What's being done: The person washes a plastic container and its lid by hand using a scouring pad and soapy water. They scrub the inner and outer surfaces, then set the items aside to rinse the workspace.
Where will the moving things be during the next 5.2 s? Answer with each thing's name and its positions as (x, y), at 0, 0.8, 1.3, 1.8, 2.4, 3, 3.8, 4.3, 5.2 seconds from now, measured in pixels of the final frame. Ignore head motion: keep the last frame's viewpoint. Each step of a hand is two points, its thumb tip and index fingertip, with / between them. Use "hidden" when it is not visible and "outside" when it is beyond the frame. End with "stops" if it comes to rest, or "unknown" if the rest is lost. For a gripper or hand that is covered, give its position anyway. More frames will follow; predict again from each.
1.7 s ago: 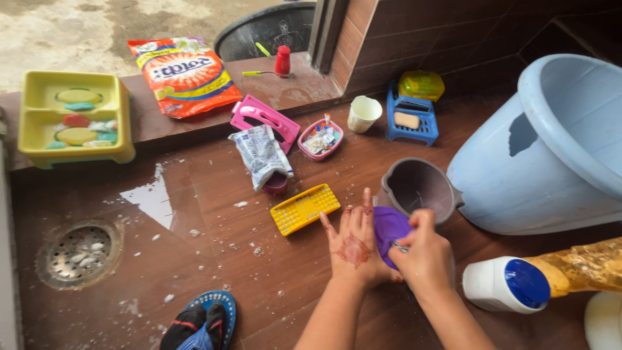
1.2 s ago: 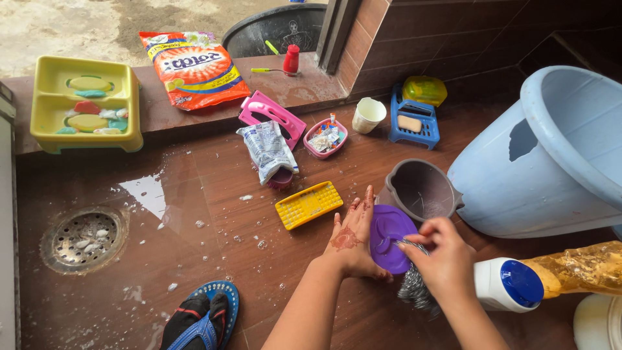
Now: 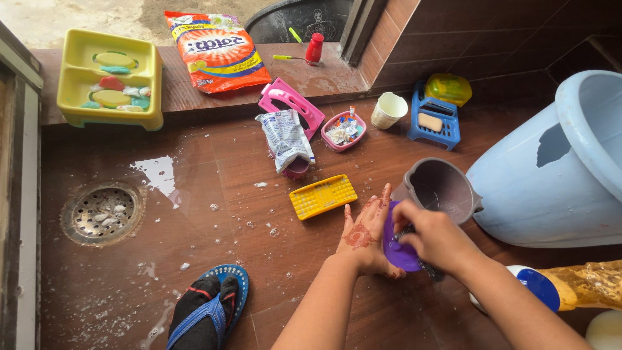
purple plastic container with lid: (398, 239) (399, 236) (403, 236) (406, 244) (406, 248) (406, 245) (415, 242) stops
steel wool scouring pad: (430, 266) (456, 228) (451, 217) (450, 210) (442, 241) (434, 273) (435, 228) (436, 236) (430, 252)
left hand: (400, 280)/(385, 185) (400, 279)/(381, 181) (405, 278)/(382, 180) (404, 280)/(380, 182) (404, 278)/(385, 187) (409, 284)/(392, 185) (406, 286)/(391, 188) (403, 284)/(389, 186) (412, 285)/(389, 190)
right hand: (401, 234)/(404, 215) (399, 236)/(389, 219) (400, 237)/(396, 233) (397, 236)/(390, 227) (400, 236)/(387, 216) (408, 246)/(408, 213) (435, 226)/(444, 210) (447, 238)/(440, 221) (421, 249)/(446, 231)

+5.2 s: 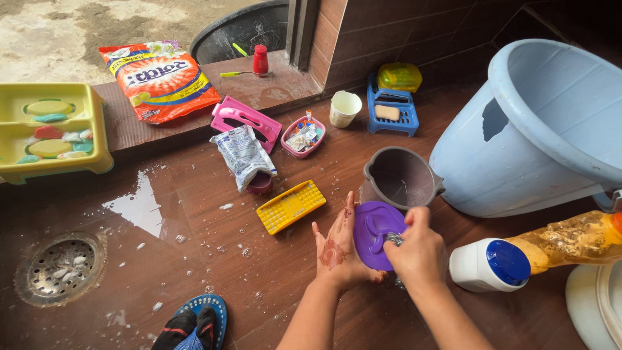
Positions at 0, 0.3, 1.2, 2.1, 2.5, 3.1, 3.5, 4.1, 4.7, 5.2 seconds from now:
purple plastic container with lid: (377, 233) (377, 232) (378, 232) (368, 240) (376, 242) (371, 240) (369, 240) (369, 239) (386, 243) (379, 231)
steel wool scouring pad: (396, 243) (394, 238) (381, 260) (392, 276) (367, 241) (367, 237) (362, 229) (368, 224) (386, 223) (422, 260)
left hand: (384, 280)/(345, 191) (386, 280)/(346, 192) (389, 278)/(344, 197) (384, 279)/(340, 197) (385, 282)/(340, 197) (386, 277)/(344, 193) (385, 275)/(345, 193) (384, 275)/(343, 193) (392, 278)/(367, 193) (383, 274)/(354, 190)
right hand: (387, 242)/(407, 220) (386, 241)/(404, 218) (380, 260)/(390, 239) (373, 240)/(371, 219) (381, 244)/(366, 233) (378, 241)/(361, 213) (358, 231)/(360, 218) (361, 224)/(369, 207) (389, 223)/(386, 207) (426, 240)/(434, 218)

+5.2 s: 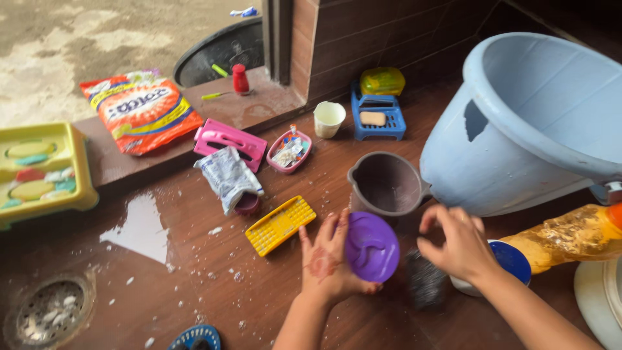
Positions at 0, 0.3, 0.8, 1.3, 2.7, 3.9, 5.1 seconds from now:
purple plastic container with lid: (368, 247) (356, 247) (353, 241) (351, 244) (322, 202) (320, 178) (361, 36)
grey-brown plastic mug: (386, 186) (386, 189) (403, 191) (403, 198) (418, 202) stops
left hand: (377, 291)/(339, 208) (366, 289)/(324, 203) (365, 285)/(320, 203) (355, 288)/(321, 207) (287, 185)/(296, 181) (329, 174)/(299, 160) (364, 81)/(346, 21)
right hand: (419, 250)/(425, 226) (399, 198)/(421, 178) (437, 180)/(447, 182) (431, 208)/(432, 212) (347, 188)/(346, 201) (424, 185)/(417, 180) (405, 70)/outside

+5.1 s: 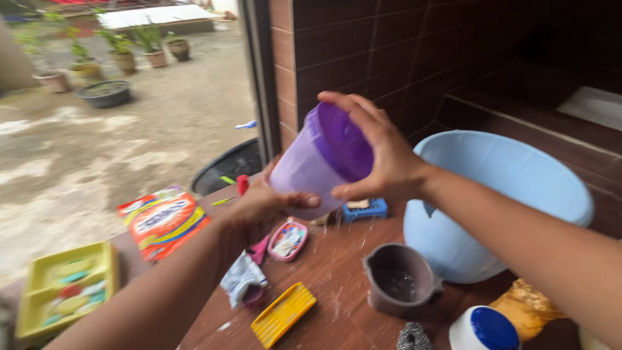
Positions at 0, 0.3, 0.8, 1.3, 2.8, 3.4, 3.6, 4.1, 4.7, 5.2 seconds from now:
purple plastic container with lid: (323, 157) (323, 166) (354, 196) (354, 202) (349, 199) stops
grey-brown plastic mug: (399, 279) (399, 279) (399, 279) (399, 279) (354, 251) stops
blue and white Surf Excel detergent packet: (242, 277) (242, 277) (242, 277) (242, 277) (241, 265) (260, 234) (258, 227) (277, 261) (296, 252) (295, 222)
left hand: (314, 204)/(307, 156) (320, 211)/(320, 214) (278, 234)/(268, 224) (292, 256)/(294, 227) (234, 258)/(210, 250) (254, 220)/(252, 218) (247, 202)/(253, 205) (258, 227)/(272, 237) (284, 207)/(286, 213) (294, 245)/(296, 228)
right hand: (338, 195)/(327, 98) (342, 208)/(327, 133) (365, 229)/(355, 184) (363, 245)/(355, 215) (371, 277)/(365, 265) (335, 238)/(336, 235) (348, 255)/(350, 257) (352, 249)/(351, 258) (303, 225)/(291, 218) (313, 191)/(311, 192)

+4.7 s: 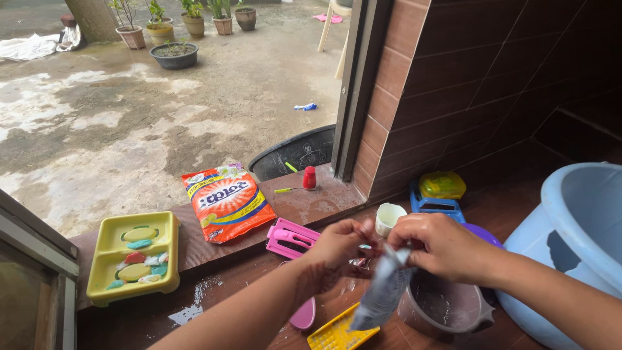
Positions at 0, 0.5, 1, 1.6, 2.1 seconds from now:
blue and white Surf Excel detergent packet: (383, 289) (402, 270) (415, 265) (416, 205) (464, 233)
left hand: (372, 229)/(370, 234) (395, 290)/(386, 259) (395, 287)/(383, 257) (341, 249)/(339, 242) (264, 253)/(263, 244)
right hand: (406, 264)/(391, 252) (427, 224)/(425, 226) (391, 246)/(394, 224) (426, 204)/(429, 200) (465, 257)/(453, 269)

